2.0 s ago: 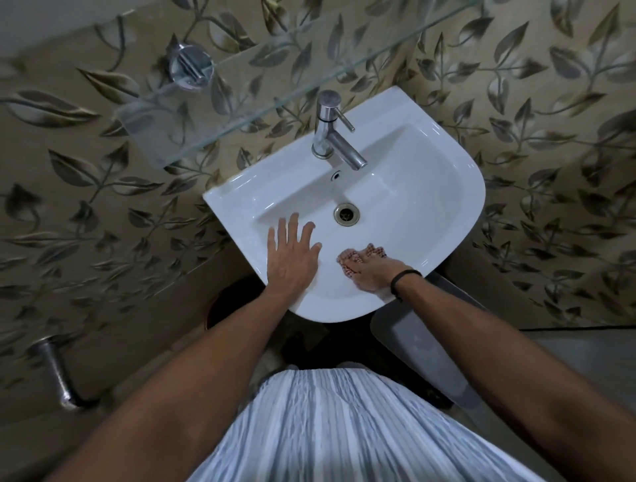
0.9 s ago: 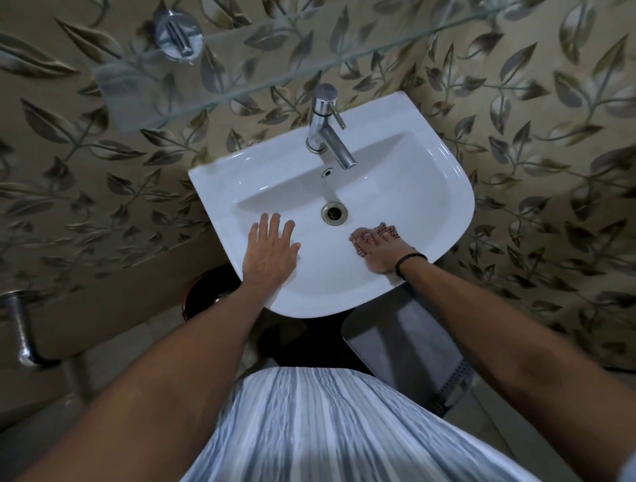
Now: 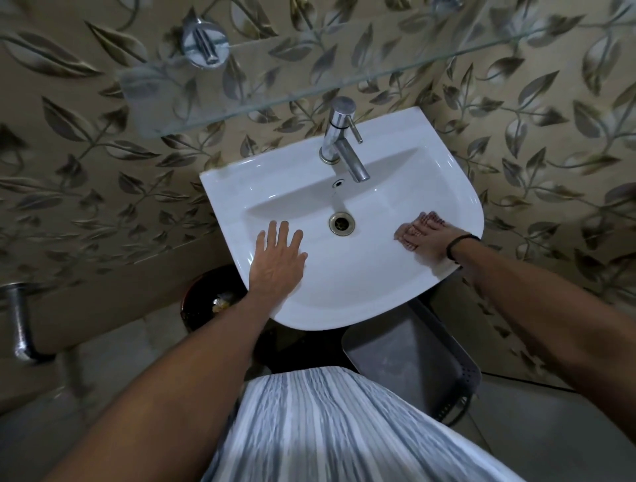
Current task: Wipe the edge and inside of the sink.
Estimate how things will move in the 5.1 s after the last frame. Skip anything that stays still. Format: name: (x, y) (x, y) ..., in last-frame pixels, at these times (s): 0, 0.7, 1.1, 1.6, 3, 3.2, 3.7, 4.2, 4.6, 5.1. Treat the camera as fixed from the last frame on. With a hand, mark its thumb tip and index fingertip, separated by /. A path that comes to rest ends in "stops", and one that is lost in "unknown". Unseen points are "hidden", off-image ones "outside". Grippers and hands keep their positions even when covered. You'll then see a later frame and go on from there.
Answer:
red and white checkered cloth: (418, 230) (418, 210) (432, 205) (395, 228) (360, 216) (334, 212) (396, 193) (431, 166) (388, 228) (379, 246)
right hand: (416, 246)/(403, 223) (413, 230)/(404, 211) (425, 224)/(416, 204) (399, 247)/(384, 233) (368, 246)/(374, 250) (336, 245)/(333, 238) (388, 216)/(384, 195) (410, 190)/(412, 179) (396, 252)/(388, 242) (379, 273)/(379, 269)

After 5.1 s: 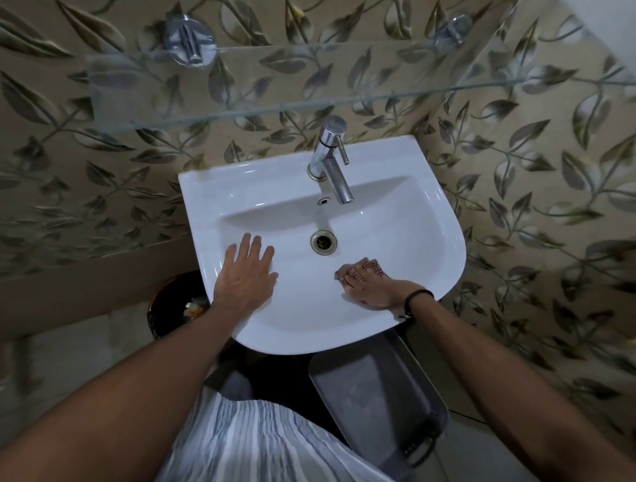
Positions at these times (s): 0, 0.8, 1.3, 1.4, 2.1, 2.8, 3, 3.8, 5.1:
red and white checkered cloth: (359, 271) (290, 298) (322, 292) (294, 297) (267, 299) (284, 290) (294, 269) (271, 247) (282, 265)
left hand: (271, 274)/(262, 251) (265, 272)/(265, 252) (253, 269)/(267, 251) (253, 270)/(267, 251) (219, 229)/(224, 210) (238, 219)/(241, 203) (237, 219)/(239, 205) (236, 217)/(238, 207) (232, 216)/(237, 208)
right hand: (354, 299)/(356, 294) (273, 313)/(267, 313) (306, 309)/(308, 294) (279, 315)/(279, 300) (254, 307)/(255, 292) (268, 307)/(268, 281) (278, 295)/(283, 281) (241, 256)/(262, 246) (290, 277)/(271, 269)

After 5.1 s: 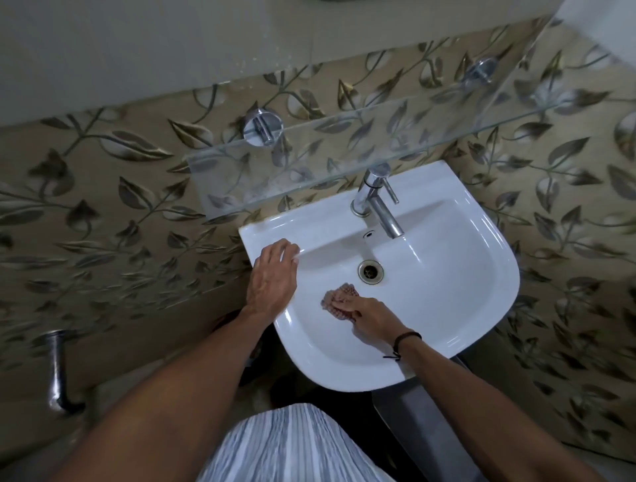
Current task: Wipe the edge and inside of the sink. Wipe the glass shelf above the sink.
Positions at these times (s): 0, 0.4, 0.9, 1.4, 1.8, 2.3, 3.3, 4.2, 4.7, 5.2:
red and white checkered cloth: (340, 300) (359, 248) (355, 302) (482, 187) (403, 117) (404, 117) (431, 107) (460, 100) (432, 114) (441, 110)
left hand: (291, 261)/(294, 253) (290, 262)/(294, 253) (291, 261)/(296, 254) (304, 262)/(303, 247) (355, 232)/(366, 216) (370, 122)/(366, 108) (410, 111)/(402, 99) (400, 103)/(389, 98) (410, 107)/(388, 99) (407, 112)/(392, 104)
right hand: (348, 311)/(330, 306) (364, 245)/(368, 233) (359, 294)/(360, 279) (481, 195)/(518, 154) (411, 138)/(402, 109) (410, 131)/(401, 110) (438, 107)/(429, 83) (461, 93)/(461, 72) (441, 113)/(428, 86) (443, 115)/(433, 94)

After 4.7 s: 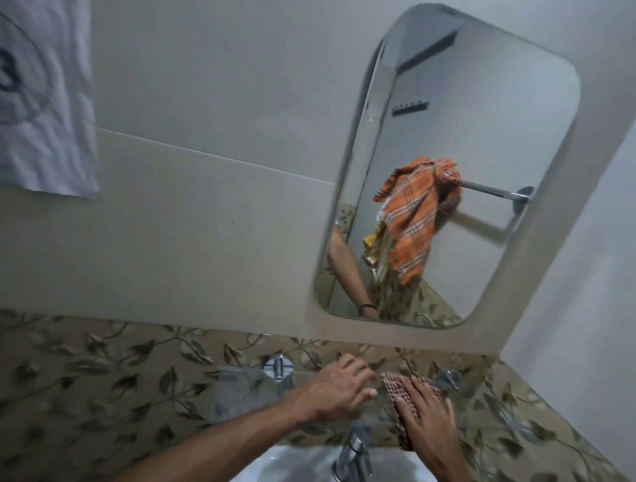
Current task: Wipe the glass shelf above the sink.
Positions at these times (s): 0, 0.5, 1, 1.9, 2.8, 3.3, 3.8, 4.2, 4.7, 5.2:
red and white checkered cloth: (401, 398) (409, 397) (409, 398) hidden hidden hidden hidden (430, 399) (447, 399) (468, 396)
left hand: (377, 388)/(368, 376) (377, 391)/(371, 380) (378, 397)/(369, 389) unknown

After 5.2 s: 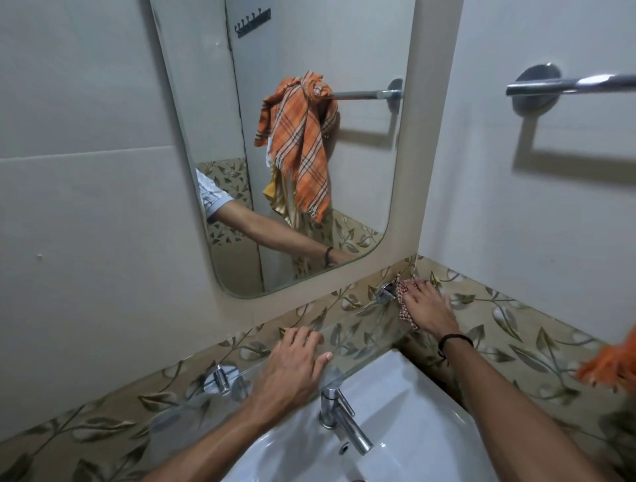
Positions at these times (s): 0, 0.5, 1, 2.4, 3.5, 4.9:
red and white checkered cloth: (406, 299) (389, 310) (367, 327) (385, 316) (372, 332) (361, 330)
left hand: (331, 350)/(324, 341) (331, 349)/(324, 340) (332, 348)/(325, 340) (330, 349)/(321, 341) (330, 350)/(323, 344) (338, 368)/(328, 361)
right hand: (408, 290)/(407, 279) (390, 307)/(389, 291) (370, 325)/(366, 304) (389, 312)/(381, 296) (378, 332)/(371, 316) (361, 330)/(355, 319)

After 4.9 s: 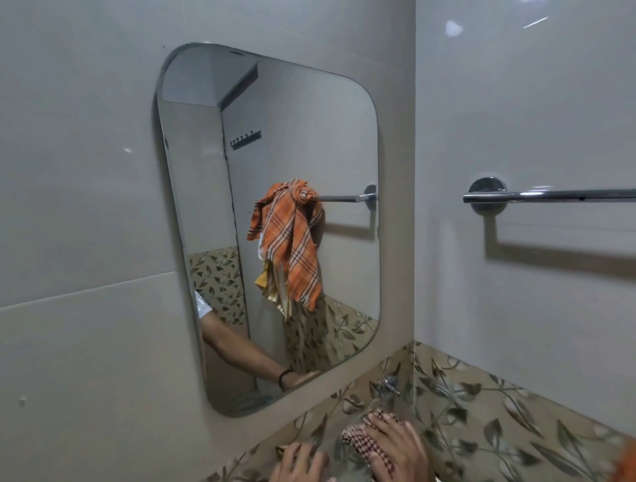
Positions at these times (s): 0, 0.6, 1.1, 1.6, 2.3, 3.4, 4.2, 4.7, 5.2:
red and white checkered cloth: (368, 441) (386, 441) (399, 441) (408, 439) (400, 436) (402, 428) (384, 466) (411, 429) (426, 415)

